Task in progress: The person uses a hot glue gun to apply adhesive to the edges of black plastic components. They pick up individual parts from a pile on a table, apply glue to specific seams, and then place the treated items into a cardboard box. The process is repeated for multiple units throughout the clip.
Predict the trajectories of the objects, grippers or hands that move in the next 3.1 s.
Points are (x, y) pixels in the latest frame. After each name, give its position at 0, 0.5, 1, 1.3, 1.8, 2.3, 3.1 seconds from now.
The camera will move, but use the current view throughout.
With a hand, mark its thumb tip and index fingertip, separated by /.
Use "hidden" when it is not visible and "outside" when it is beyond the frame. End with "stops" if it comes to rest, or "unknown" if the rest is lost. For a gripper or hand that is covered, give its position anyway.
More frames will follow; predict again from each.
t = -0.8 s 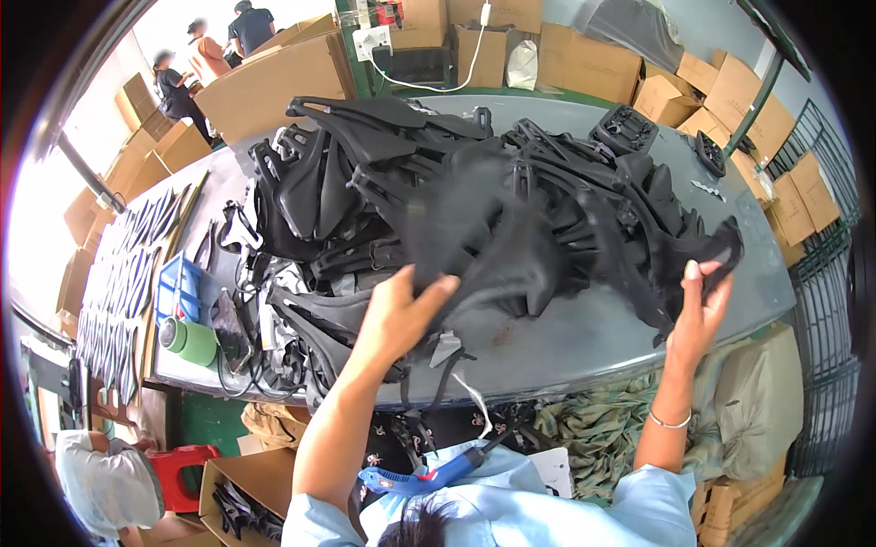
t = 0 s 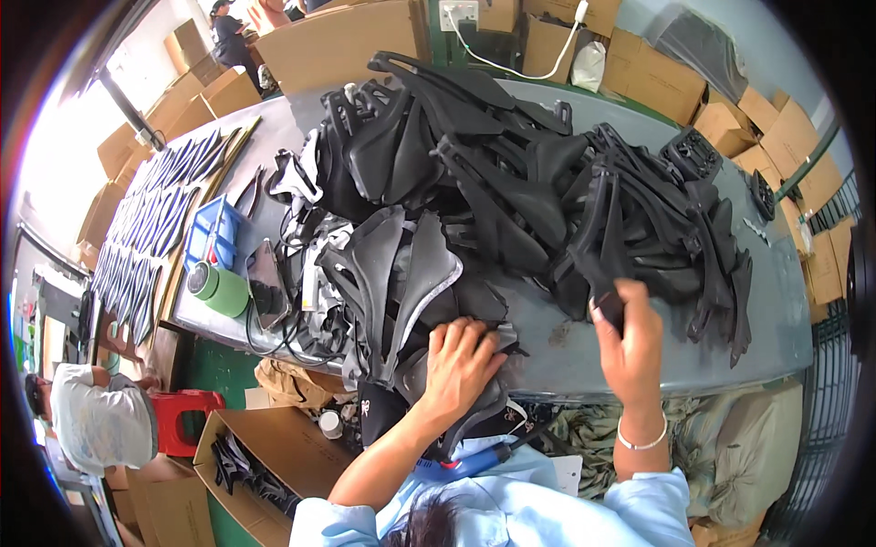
gray-edged black saddle cover: (476, 390) (435, 387) (400, 220) (428, 224) (428, 224) hidden hidden
black padded bicycle saddle: (598, 239) (547, 226) (582, 246) (622, 245) (483, 278) (431, 230) (431, 230)
black padded bicycle saddle: (504, 205) (504, 205) (504, 205) (504, 205) (504, 205) (501, 204) (652, 265)
left hand: (502, 364)/(495, 343) (375, 297)/(369, 302) (330, 179)/(315, 193) (443, 225)/(419, 201) (386, 207)/(367, 196) (444, 272)/(422, 235) (537, 285)/(504, 217)
right hand: (602, 306)/(614, 292) (628, 204)/(604, 216) (598, 192)/(615, 181) (676, 204)/(673, 192) (462, 252)/(452, 213) (467, 185)/(467, 157) (684, 264)/(693, 252)

